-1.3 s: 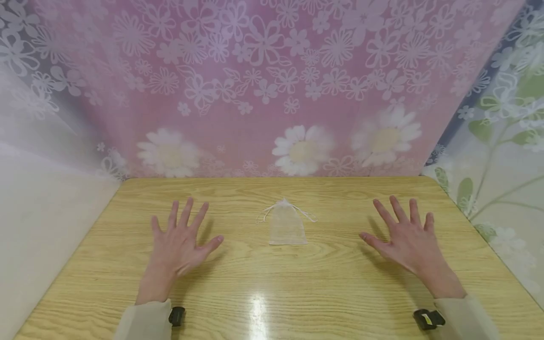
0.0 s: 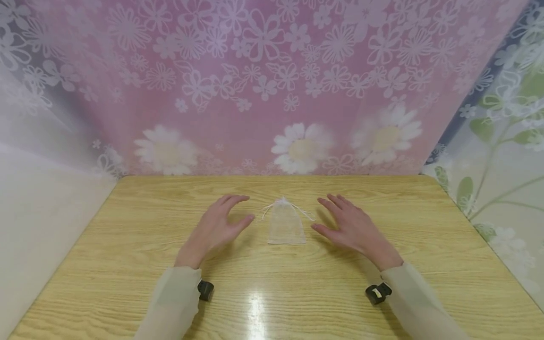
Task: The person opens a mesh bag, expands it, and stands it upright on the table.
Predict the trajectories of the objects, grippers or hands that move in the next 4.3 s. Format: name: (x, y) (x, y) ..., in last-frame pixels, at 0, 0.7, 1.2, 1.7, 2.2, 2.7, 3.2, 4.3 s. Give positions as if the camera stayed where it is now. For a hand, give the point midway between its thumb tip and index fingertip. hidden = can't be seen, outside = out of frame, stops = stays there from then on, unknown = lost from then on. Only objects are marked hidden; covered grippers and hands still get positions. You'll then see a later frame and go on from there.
sheer white mesh drawstring bag: (286, 223) (286, 223) (286, 223) (286, 225) (286, 220) (287, 216) (289, 212) (292, 218)
left hand: (258, 206) (279, 204) (283, 207) (284, 208) (284, 197) (288, 194) (289, 197) (292, 210)
right hand: (322, 212) (305, 207) (299, 207) (298, 209) (299, 204) (301, 201) (304, 204) (304, 211)

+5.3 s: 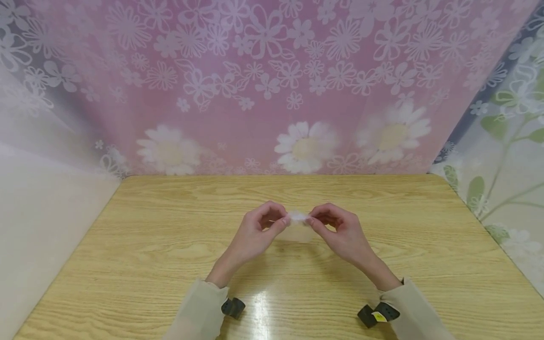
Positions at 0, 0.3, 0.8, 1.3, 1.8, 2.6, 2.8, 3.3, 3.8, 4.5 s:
left hand: (295, 219) (295, 220) (292, 222) (289, 221) (287, 221) (289, 220) (288, 220) (284, 220) (280, 221) (283, 217)

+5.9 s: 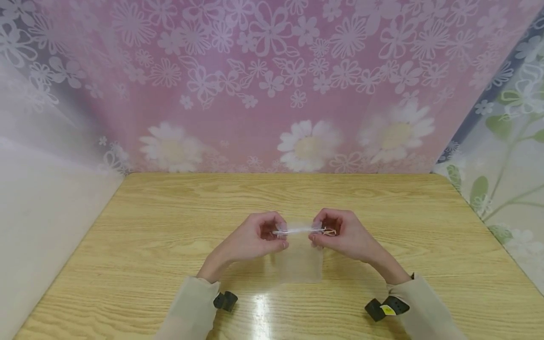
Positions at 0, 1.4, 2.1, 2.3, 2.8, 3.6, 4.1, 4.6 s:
sheer white mesh drawstring bag: (300, 252) (301, 245) (298, 234) (298, 233) stops
left hand: (292, 240) (291, 222) (286, 206) (287, 203) (289, 207) (289, 220) stops
right hand: (318, 235) (320, 223) (320, 224) (319, 229) (320, 222) (322, 220) (324, 229) (324, 229)

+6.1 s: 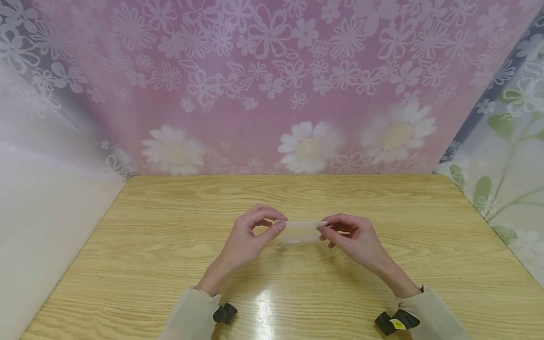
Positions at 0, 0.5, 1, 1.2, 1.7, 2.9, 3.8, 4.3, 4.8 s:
sheer white mesh drawstring bag: (301, 232) (300, 234) (299, 246) (299, 248) (297, 245) (301, 245) stops
left hand: (290, 224) (294, 224) (296, 224) (296, 226) (296, 224) (301, 229) (304, 226) (303, 231) (304, 227)
right hand: (327, 228) (323, 226) (321, 225) (320, 226) (317, 228) (313, 228) stops

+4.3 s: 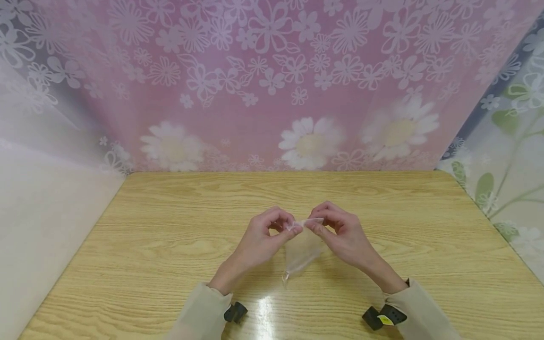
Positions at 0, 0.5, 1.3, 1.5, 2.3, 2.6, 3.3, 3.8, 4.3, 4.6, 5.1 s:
sheer white mesh drawstring bag: (303, 246) (303, 245) (298, 237) (299, 237) (304, 233) (307, 232) (306, 234) (309, 238) (304, 235) (302, 227) (301, 227)
left hand: (304, 229) (305, 225) (297, 216) (298, 215) (306, 222) (302, 219) (307, 218) (303, 216) stops
right hand: (312, 226) (313, 226) (323, 217) (315, 219) (310, 217) (312, 217) (308, 220) (315, 216) (313, 218) stops

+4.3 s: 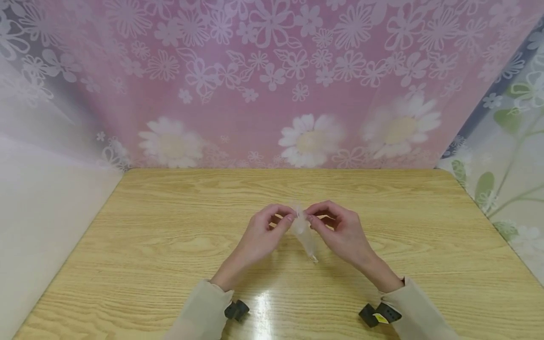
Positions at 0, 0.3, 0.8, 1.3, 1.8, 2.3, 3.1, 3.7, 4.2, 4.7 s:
sheer white mesh drawstring bag: (304, 233) (302, 226) (301, 225) (299, 225) (300, 229) (302, 228) (299, 222) (301, 228) (301, 230) (293, 220)

